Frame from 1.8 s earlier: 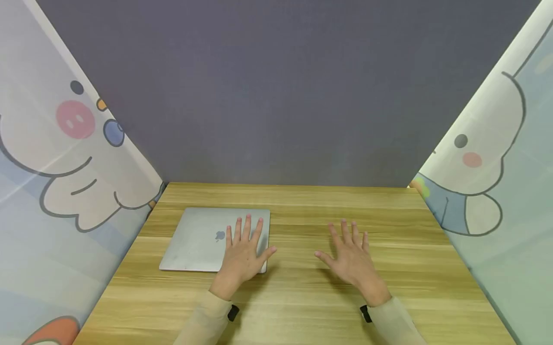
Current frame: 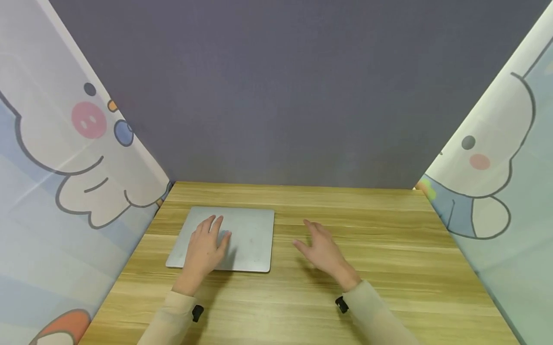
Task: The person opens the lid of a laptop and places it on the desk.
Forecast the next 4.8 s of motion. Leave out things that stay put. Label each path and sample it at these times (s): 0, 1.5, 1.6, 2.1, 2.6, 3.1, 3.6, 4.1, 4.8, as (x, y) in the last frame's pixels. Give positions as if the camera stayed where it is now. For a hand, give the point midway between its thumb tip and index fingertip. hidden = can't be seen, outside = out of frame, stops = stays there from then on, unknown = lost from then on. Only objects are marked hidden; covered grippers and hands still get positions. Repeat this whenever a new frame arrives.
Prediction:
silver laptop: (225, 238) (223, 238) (223, 238) (223, 238) (225, 238) (224, 239) (229, 238) (243, 235) (264, 233)
left hand: (222, 228) (182, 232) (182, 232) (180, 233) (180, 236) (178, 238) (181, 239) (192, 239) (211, 235)
right hand: (300, 234) (267, 241) (266, 241) (263, 243) (265, 244) (267, 246) (274, 244) (289, 241) (313, 236)

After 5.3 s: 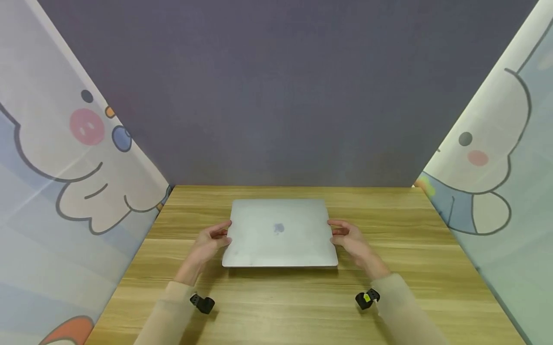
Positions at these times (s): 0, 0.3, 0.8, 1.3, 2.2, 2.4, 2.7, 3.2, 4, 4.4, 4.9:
silver laptop: (279, 232) (291, 232) (299, 234) (300, 238) (300, 245) stops
left hand: (227, 234) (239, 235) (249, 236) (252, 240) (252, 247) (252, 248) (251, 249) (251, 249) (257, 258) stops
right hand: (331, 234) (342, 234) (350, 237) (350, 243) (350, 251) (350, 251) (350, 252) (351, 253) (327, 259) (309, 268) (303, 272)

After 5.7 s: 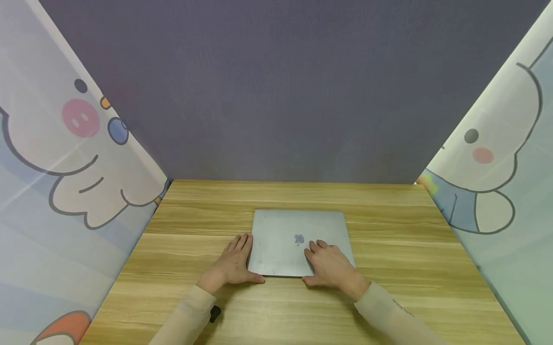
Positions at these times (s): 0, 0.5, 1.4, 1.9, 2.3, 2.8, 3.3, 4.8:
right hand: (305, 273) (306, 272) (309, 274) (308, 266) (307, 258) (310, 250) (312, 239) (316, 201)

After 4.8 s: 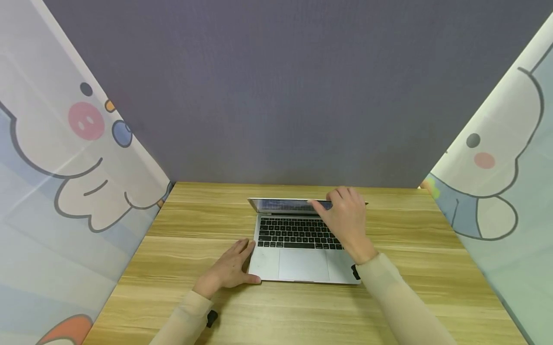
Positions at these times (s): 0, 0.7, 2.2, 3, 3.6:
silver laptop: (305, 240) (305, 233) (305, 225) stops
right hand: (320, 205) (317, 188) (316, 165) stops

